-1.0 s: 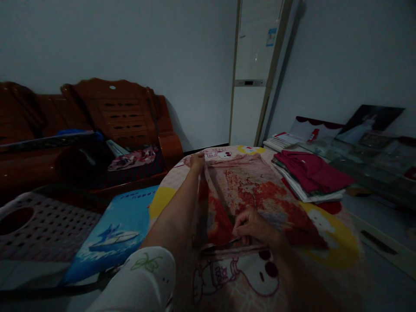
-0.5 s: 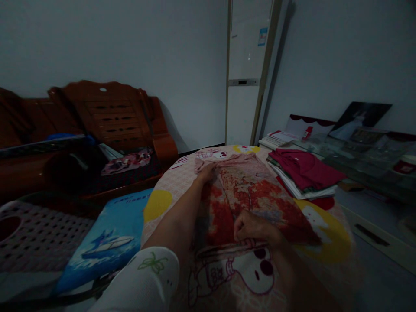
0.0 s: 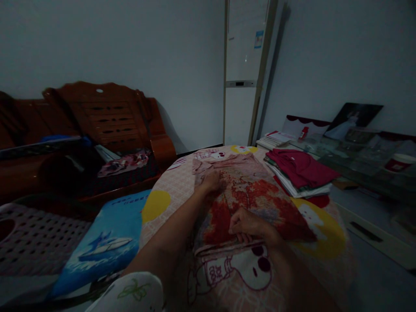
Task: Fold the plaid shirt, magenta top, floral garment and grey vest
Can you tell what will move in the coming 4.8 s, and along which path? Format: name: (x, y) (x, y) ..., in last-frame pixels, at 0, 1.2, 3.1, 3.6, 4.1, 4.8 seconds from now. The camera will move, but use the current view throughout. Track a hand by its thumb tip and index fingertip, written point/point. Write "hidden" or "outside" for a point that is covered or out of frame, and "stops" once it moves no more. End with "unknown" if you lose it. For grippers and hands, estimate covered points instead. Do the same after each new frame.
pink and red floral shirt: (237, 194) (236, 196) (227, 194) stops
right hand: (231, 232)/(234, 236) (281, 200)/(280, 202) (248, 228)/(242, 222) (243, 227)/(238, 229) (258, 191)/(258, 195) (243, 170)/(244, 172)

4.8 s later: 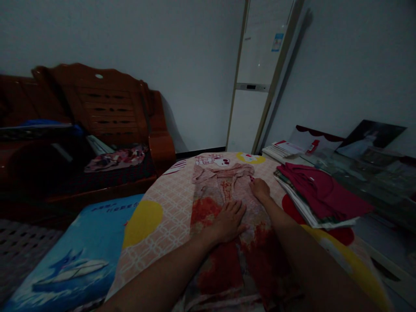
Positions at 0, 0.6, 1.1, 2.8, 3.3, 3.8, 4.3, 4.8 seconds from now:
left hand: (249, 228)/(246, 207) (267, 263)/(276, 246) (266, 265)/(273, 234) (267, 263)/(276, 240) (238, 204)/(242, 206) (229, 202)/(235, 200) (232, 207)/(239, 203) (234, 207)/(239, 204)
right hand: (251, 183)/(251, 185) (254, 179)/(254, 181) (256, 203)/(266, 207) (252, 177)/(252, 177) (255, 190)/(256, 194) (257, 190)/(258, 192) (256, 187)/(258, 188) (255, 186)/(256, 185)

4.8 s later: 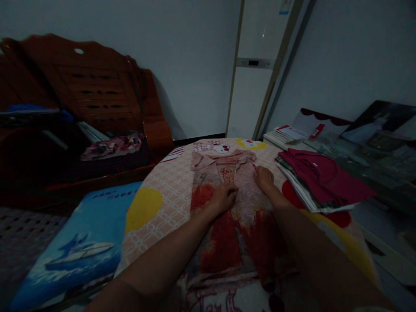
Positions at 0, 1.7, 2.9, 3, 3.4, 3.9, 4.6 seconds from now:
pink and red floral shirt: (231, 199) (234, 205) (232, 208) (232, 209) (231, 201) (231, 201) (234, 206)
left hand: (233, 194)/(239, 191) (223, 264)/(225, 269) (210, 231)/(210, 223) (226, 222)/(229, 213) (235, 194)/(237, 181) (238, 190)/(243, 186) (253, 247)/(261, 252)
right hand: (255, 172)/(256, 171) (258, 222)/(258, 226) (260, 219)/(260, 224) (269, 213)/(270, 220) (283, 209)/(284, 215) (282, 210)/(282, 215) (277, 211)/(277, 217)

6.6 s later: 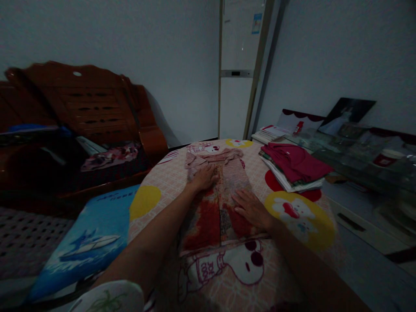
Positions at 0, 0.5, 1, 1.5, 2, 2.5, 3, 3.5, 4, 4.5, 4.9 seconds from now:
pink and red floral shirt: (221, 192) (219, 192) (219, 191) (217, 180) (216, 174) (219, 185) (224, 199) (225, 203) stops
left hand: (217, 176)/(217, 168) (217, 206)/(214, 205) (209, 247)/(217, 236) (199, 195)/(209, 197) (206, 205)/(215, 194) (206, 207)/(212, 211) (210, 181)/(211, 180) (198, 166)/(197, 165) (195, 169)/(195, 167) (196, 172)/(196, 171) (195, 155)/(196, 155)
right hand: (235, 209)/(231, 197) (244, 212)/(238, 209) (253, 237)/(240, 232) (245, 191)/(235, 193) (240, 198)/(230, 190) (246, 205)/(248, 209) (240, 191)/(246, 197) (246, 159)/(245, 163) (236, 156)/(237, 159) (237, 158)/(237, 158) (240, 157)/(238, 156)

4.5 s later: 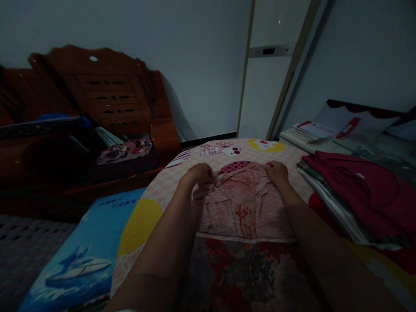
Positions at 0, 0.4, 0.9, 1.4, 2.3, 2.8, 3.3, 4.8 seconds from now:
left hand: (211, 183)/(211, 182) (211, 161)/(212, 159) (218, 168)/(219, 159) (217, 165)/(214, 164) (212, 158)/(213, 158) (217, 164)/(219, 160) (208, 154)/(208, 151) (207, 161)/(210, 153)
right hand: (265, 166)/(265, 166) (270, 166)/(267, 164) (272, 166)/(268, 163) (263, 165)/(263, 166) (263, 159)/(260, 159) (255, 167)/(251, 162) unknown

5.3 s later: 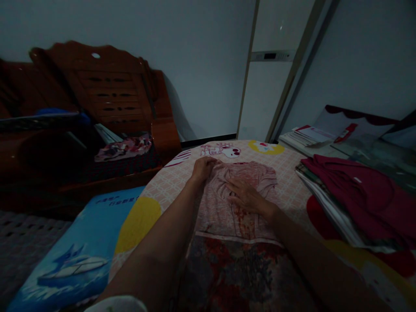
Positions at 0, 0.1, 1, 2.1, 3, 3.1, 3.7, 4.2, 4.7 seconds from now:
left hand: (212, 164)/(218, 162) (216, 165)/(221, 163) (212, 163)/(215, 162) (205, 160)/(208, 162) (237, 177)/(244, 173) (237, 177)/(244, 172) (248, 176)/(255, 171) (258, 176)/(263, 170) (236, 174)/(238, 166)
right hand: (228, 199)/(223, 187) (228, 198)/(223, 187) (236, 182)/(231, 178) (239, 184)/(236, 182) (271, 173)/(267, 172) (276, 176)/(275, 179) (274, 171)/(278, 174) (265, 164)/(263, 166) (273, 169)/(270, 168)

